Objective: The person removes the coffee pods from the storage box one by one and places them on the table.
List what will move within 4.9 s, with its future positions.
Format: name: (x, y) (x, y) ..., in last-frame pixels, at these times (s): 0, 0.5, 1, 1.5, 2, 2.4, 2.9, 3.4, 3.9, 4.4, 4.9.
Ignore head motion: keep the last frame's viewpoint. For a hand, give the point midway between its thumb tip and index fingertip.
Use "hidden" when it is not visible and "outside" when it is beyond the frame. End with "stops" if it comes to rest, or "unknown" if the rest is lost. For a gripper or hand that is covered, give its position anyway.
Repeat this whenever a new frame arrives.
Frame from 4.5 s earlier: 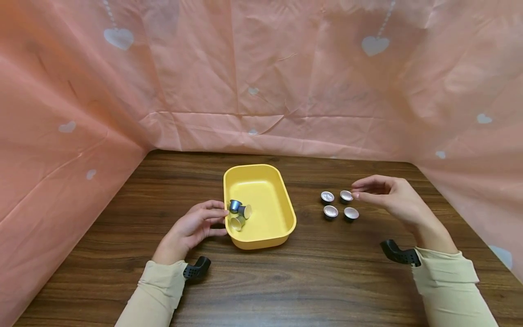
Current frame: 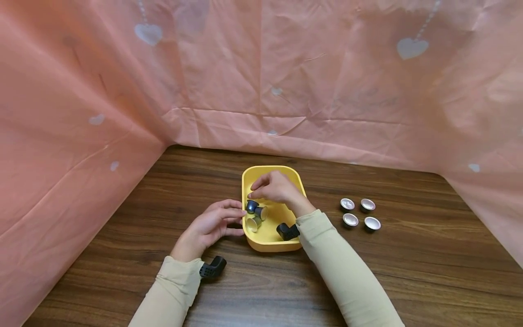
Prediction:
blue coffee pod: (252, 207) (250, 207) (249, 206) (250, 206) (251, 206) (251, 191) (252, 181) (253, 177) (253, 175) (253, 173) (260, 165)
right hand: (255, 194) (256, 200) (254, 202) (255, 205) (256, 204) (255, 192) (256, 180) (257, 176) (259, 175) (260, 174) (266, 165)

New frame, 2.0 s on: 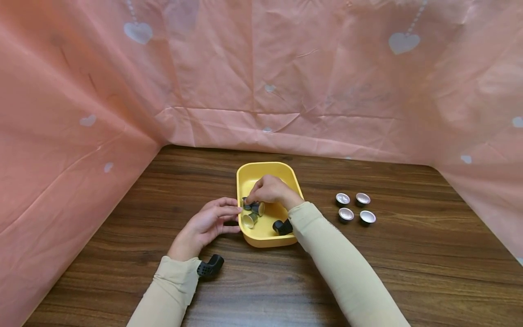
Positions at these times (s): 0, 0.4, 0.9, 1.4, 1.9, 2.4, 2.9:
blue coffee pod: (247, 203) (247, 189) (248, 179) (248, 175) (248, 173) (249, 171) (255, 162)
right hand: (253, 201) (251, 189) (252, 178) (252, 174) (254, 173) (255, 172) (261, 163)

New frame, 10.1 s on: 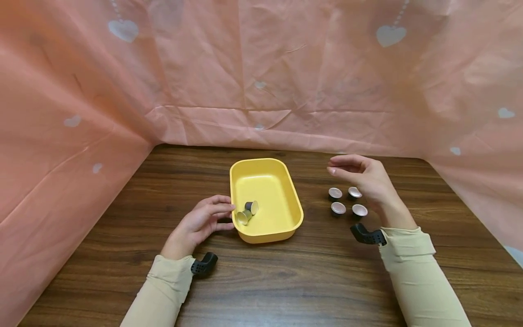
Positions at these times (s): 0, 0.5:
right hand: (335, 166) (297, 162)

